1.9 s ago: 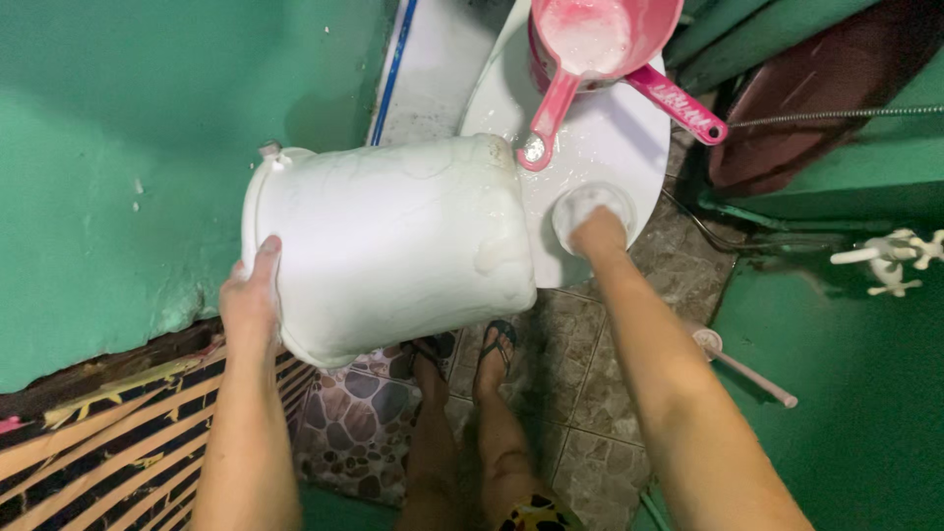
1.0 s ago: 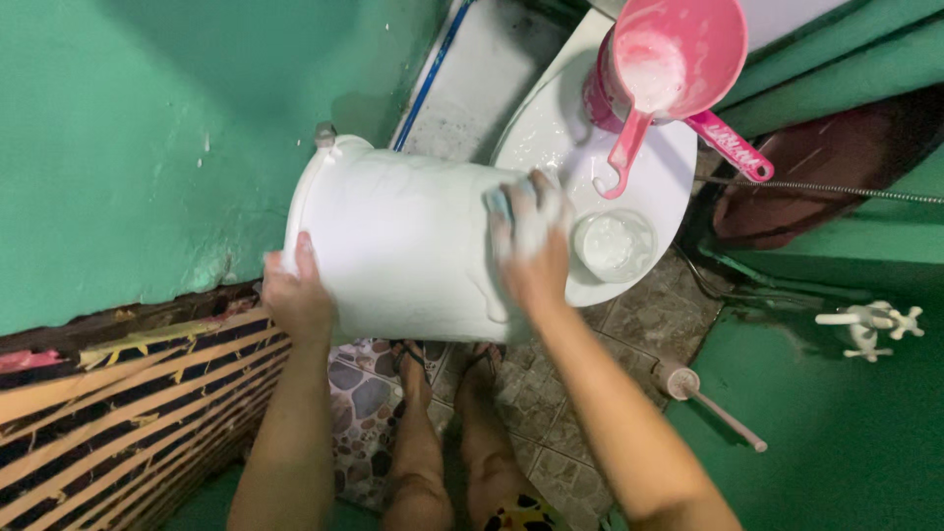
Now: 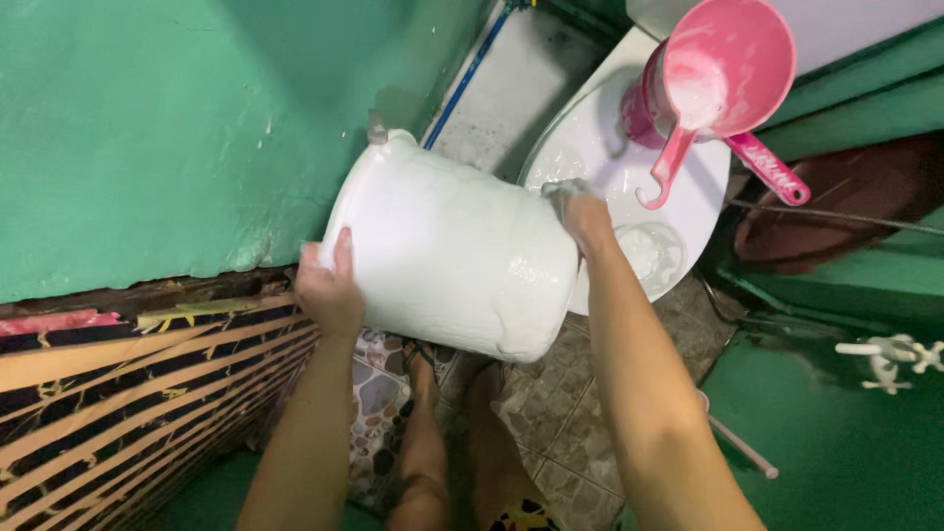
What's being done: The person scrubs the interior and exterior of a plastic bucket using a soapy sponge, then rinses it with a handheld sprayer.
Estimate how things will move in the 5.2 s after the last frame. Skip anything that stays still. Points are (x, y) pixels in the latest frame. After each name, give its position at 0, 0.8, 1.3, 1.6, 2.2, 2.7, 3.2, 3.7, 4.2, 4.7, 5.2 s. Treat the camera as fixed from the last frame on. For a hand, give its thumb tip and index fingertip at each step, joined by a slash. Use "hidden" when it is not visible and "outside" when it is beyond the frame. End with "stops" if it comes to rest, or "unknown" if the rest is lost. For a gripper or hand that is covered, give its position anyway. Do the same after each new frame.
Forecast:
white plastic bucket: (450, 248) (445, 250) (448, 258) (479, 255) (472, 254) (438, 251) (447, 256) (448, 252) (457, 245) (462, 222) (470, 209)
blue soapy sponge: (563, 195) (529, 187) (534, 216) (425, 230) (413, 276) (578, 251) (567, 193) (577, 246) (577, 246) (641, 259) (640, 244)
left hand: (344, 232)/(336, 244) (347, 229)/(339, 244) (350, 236)/(347, 249) (369, 225)/(355, 242) (365, 220)/(353, 226) (339, 224)/(328, 229) (349, 217)/(332, 222) (344, 218)/(332, 224) (360, 218)/(338, 227) (360, 225)/(351, 241) (364, 224)/(350, 243)
right hand: (562, 185)/(561, 175) (509, 181)/(523, 171) (505, 225)/(519, 190) (401, 246)/(407, 206) (390, 285)/(392, 246) (570, 250)/(591, 235) (553, 186)/(570, 176) (562, 249)/(588, 229) (525, 245)/(546, 240) (615, 262)/(636, 242) (627, 254)/(630, 247)

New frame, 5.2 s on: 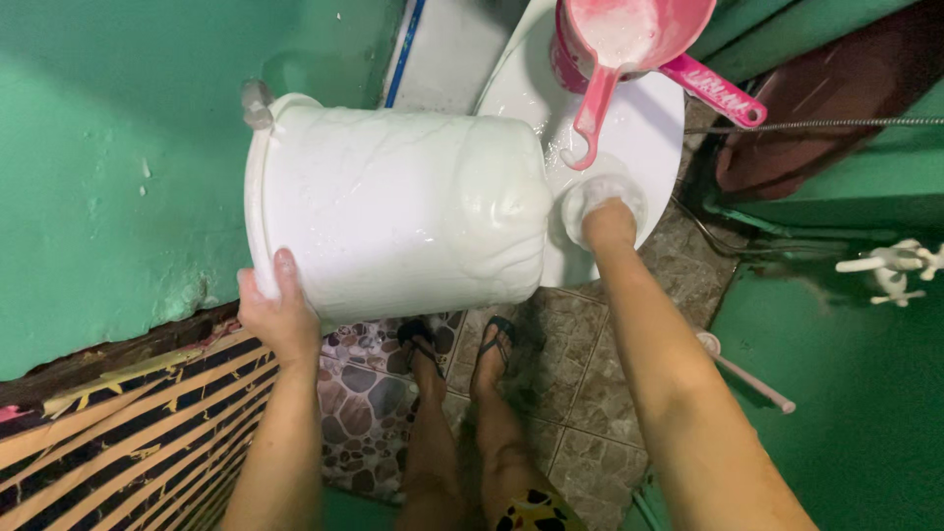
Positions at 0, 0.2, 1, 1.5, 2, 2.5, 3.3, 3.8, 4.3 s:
white plastic bucket: (398, 211) (398, 213) (407, 196) (409, 193) (412, 198) (407, 212) (382, 208) (397, 202) (402, 193)
blue soapy sponge: (602, 204) (582, 219) (597, 223) (597, 223) (602, 217) (608, 228) (479, 164) (227, 233) (214, 239)
left hand: (286, 252)/(280, 273) (284, 255)/(281, 275) (279, 239)/(287, 251) (248, 179)/(296, 189) (273, 209)/(279, 218) (273, 231)/(278, 231) (269, 244)/(276, 256) (248, 258)/(278, 252) (302, 254)/(290, 263)
right hand: (591, 216)/(594, 208) (583, 204)/(587, 208) (517, 263)/(549, 224) (522, 284)/(541, 250) (583, 222)/(596, 191) (591, 232)/(626, 198) (468, 174)/(503, 124) (289, 241)/(267, 190) (296, 256)/(254, 236)

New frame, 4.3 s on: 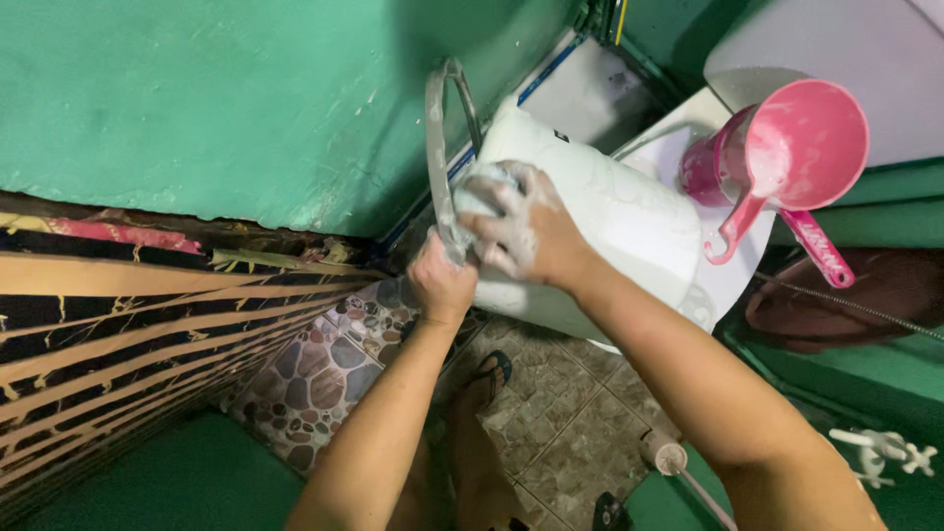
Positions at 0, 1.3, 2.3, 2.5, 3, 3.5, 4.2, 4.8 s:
white plastic bucket: (583, 221) (562, 248) (536, 255) (519, 264) (545, 227) (533, 226) (550, 227) (555, 215)
blue soapy sponge: (487, 196) (659, 256) (668, 270) (653, 281) (675, 304) (688, 248) (700, 265) (677, 308)
left hand: (468, 232)/(449, 234) (458, 241)/(415, 218) (496, 180)/(458, 184) (461, 198)/(427, 205) (453, 204)/(435, 211) (438, 202)/(419, 212) (472, 217)/(445, 157) (469, 166)/(448, 153)
right hand: (490, 234)/(470, 203) (620, 271)/(641, 242) (651, 267)/(664, 255) (631, 285)/(643, 266) (642, 302)/(675, 286) (652, 244)/(678, 231) (666, 272)/(687, 252) (620, 308)/(655, 285)

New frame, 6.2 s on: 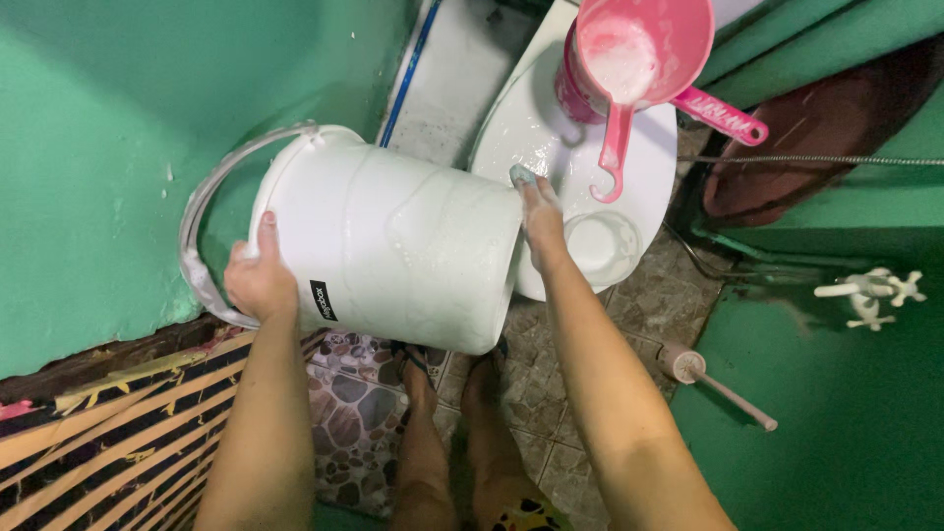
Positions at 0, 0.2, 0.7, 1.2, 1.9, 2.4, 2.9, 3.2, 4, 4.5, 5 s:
white plastic bucket: (391, 246) (374, 236) (386, 245) (389, 260) (386, 243) (384, 222) (376, 209) (383, 210) (383, 199) (374, 186) (390, 182)
blue soapy sponge: (525, 180) (492, 204) (506, 202) (481, 232) (532, 188) (522, 197) (501, 192) (524, 265) (516, 265) (520, 226) (604, 258)
left hand: (271, 214)/(267, 241) (264, 210)/(264, 238) (272, 212)/(266, 238) (299, 210)/(270, 233) (257, 224)/(263, 240) (282, 192)/(258, 210) (257, 192)/(251, 222) (250, 186)/(253, 213) (254, 182)/(255, 207) (251, 196)/(260, 212) (265, 187)/(273, 201)
right hand: (522, 180)/(518, 175) (495, 219)/(501, 191) (505, 211)/(501, 193) (454, 245)/(456, 218) (533, 191)/(526, 180) (515, 208)/(533, 185) (498, 213)/(495, 188) (506, 276)/(507, 262) (507, 253)/(507, 259) (513, 206)/(507, 202) (590, 249)/(611, 240)

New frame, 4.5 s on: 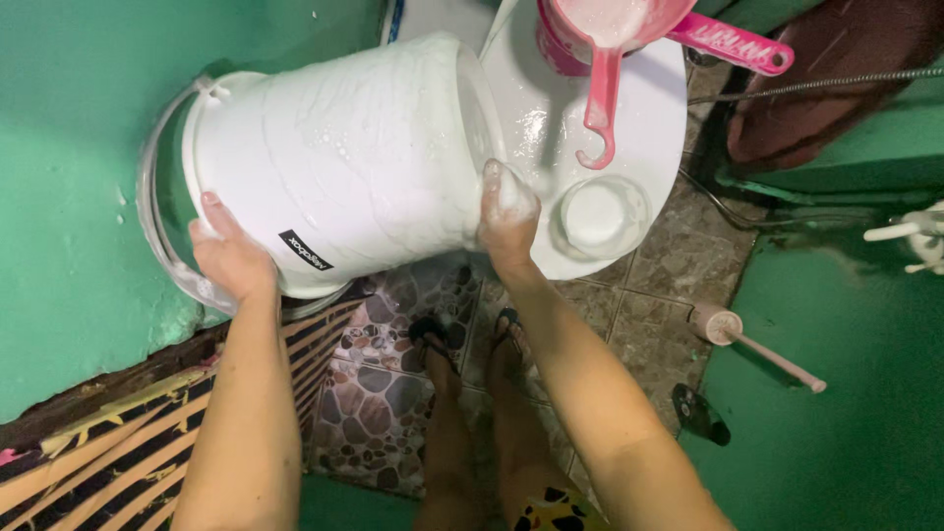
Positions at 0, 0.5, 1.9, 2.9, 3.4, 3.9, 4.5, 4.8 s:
white plastic bucket: (342, 165) (358, 159) (334, 157) (352, 159) (340, 176) (359, 246) (327, 221) (314, 251)
blue soapy sponge: (501, 192) (606, 215) (507, 124) (572, 195) (573, 200) (541, 148) (399, 265) (432, 214)
left hand: (204, 193)/(223, 208) (217, 182)/(234, 195) (194, 189)/(211, 204) (213, 208)/(228, 219) (201, 213)/(217, 211) (145, 276)/(180, 270) (160, 257)/(185, 264) (164, 261)/(190, 263)
right hand: (491, 170)/(485, 166) (588, 207)/(612, 194) (484, 126)/(488, 108) (560, 200)/(571, 187) (570, 194)/(574, 168) (543, 143)/(508, 131) (402, 337)/(334, 299) (422, 230)/(390, 203)

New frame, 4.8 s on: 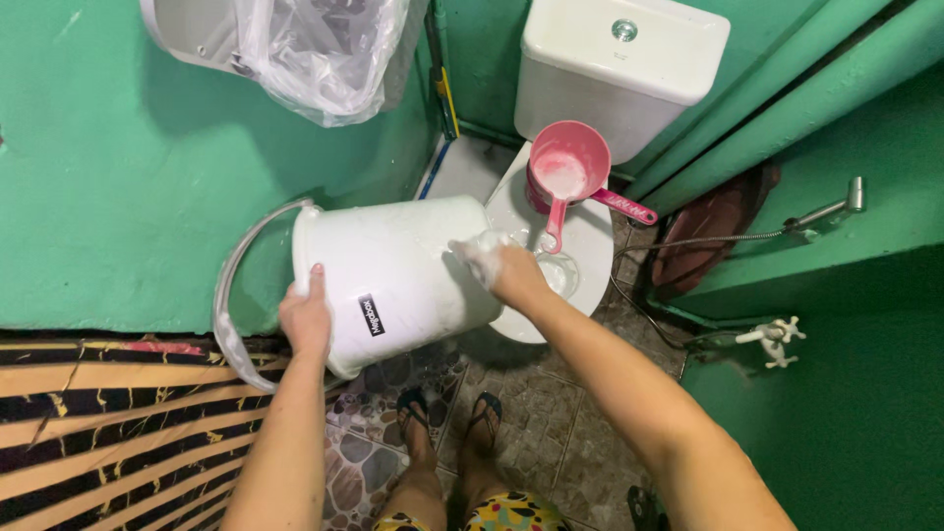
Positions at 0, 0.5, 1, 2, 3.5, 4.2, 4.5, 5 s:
white plastic bucket: (395, 280) (406, 272) (412, 251) (423, 264) (466, 301) (442, 233) (437, 243) (410, 254)
blue soapy sponge: (478, 255) (499, 222) (511, 219) (579, 267) hidden (522, 268) stops
chrome handheld sprayer: (836, 207) (836, 207) (836, 207) (836, 207) (836, 207) (850, 201) (866, 199) (686, 217)
left hand: (316, 268)/(318, 279) (433, 270)/(418, 265) (481, 309)/(476, 298) (485, 322)/(489, 304) (393, 264)/(374, 246) (392, 246)/(358, 240) (383, 253)/(353, 252) (361, 278)/(333, 276)
right hand: (471, 263)/(455, 248) (482, 231)/(476, 211) (483, 224)/(494, 197) (585, 241)/(590, 235) (623, 268)/(642, 261) (798, 199)/(828, 214) (826, 203)/(839, 211) (627, 234)/(649, 221)

